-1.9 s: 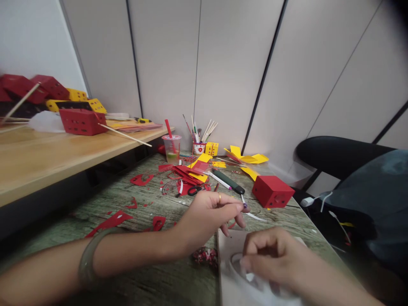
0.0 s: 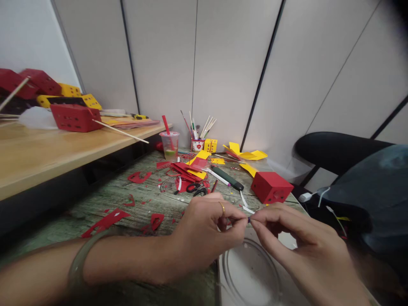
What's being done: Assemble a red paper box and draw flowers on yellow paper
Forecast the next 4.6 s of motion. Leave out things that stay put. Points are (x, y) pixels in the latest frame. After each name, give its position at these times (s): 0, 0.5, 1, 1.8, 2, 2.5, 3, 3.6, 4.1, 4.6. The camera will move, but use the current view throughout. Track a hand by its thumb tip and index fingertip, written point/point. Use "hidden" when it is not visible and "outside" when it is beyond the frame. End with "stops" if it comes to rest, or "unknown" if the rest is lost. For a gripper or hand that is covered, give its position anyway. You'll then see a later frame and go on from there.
right hand: (256, 224)/(255, 229) (254, 220)/(251, 227) (259, 219)/(257, 221) (258, 223)/(253, 228) (259, 224)/(254, 228) (261, 231)/(253, 229) (261, 234)/(251, 235) (252, 222)/(248, 229) (252, 225)/(250, 231) (254, 222)/(250, 222)

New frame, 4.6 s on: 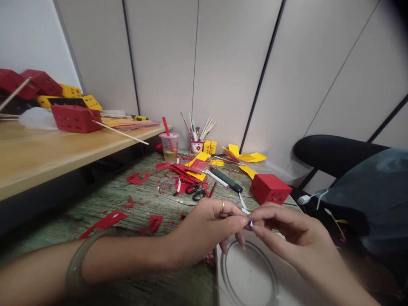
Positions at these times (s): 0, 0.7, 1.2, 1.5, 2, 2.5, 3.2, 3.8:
small purple sticker: (251, 224) (243, 217) (239, 221) (245, 213) (244, 217) (243, 216) stops
left hand: (245, 221)/(247, 236) (238, 215)/(237, 231) (232, 223)/(235, 229) (234, 214)/(240, 209) (238, 217)/(245, 218) (236, 218)/(245, 216) (238, 220)/(242, 220) (235, 216)/(242, 222)
right hand: (252, 224)/(248, 223) (247, 220)/(244, 221) (240, 218)/(241, 225) (244, 213)/(245, 223) (245, 218)/(246, 223) (242, 221)/(240, 219) (243, 220)/(242, 228) (244, 220)/(242, 225)

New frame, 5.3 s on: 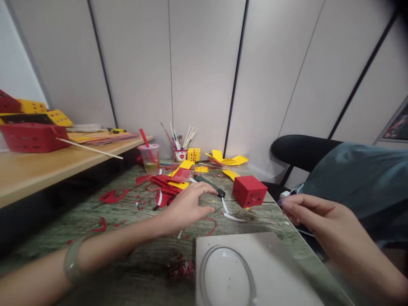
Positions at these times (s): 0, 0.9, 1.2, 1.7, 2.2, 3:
red paper box: (249, 191) (244, 184) (252, 197) (252, 202) (248, 193) (244, 194)
small purple sticker: (280, 202) (289, 198) (281, 196) hidden hidden (254, 197)
left hand: (216, 206)/(219, 194) (230, 195)/(249, 171) (230, 208)/(249, 175) (233, 211)/(254, 176) (231, 205)/(248, 169) (227, 194)/(253, 173)
right hand: (282, 201)/(280, 208) (295, 198)/(290, 201) (292, 202)/(287, 202) (282, 203)/(272, 195) (285, 205)/(267, 189) (290, 185)/(281, 171)

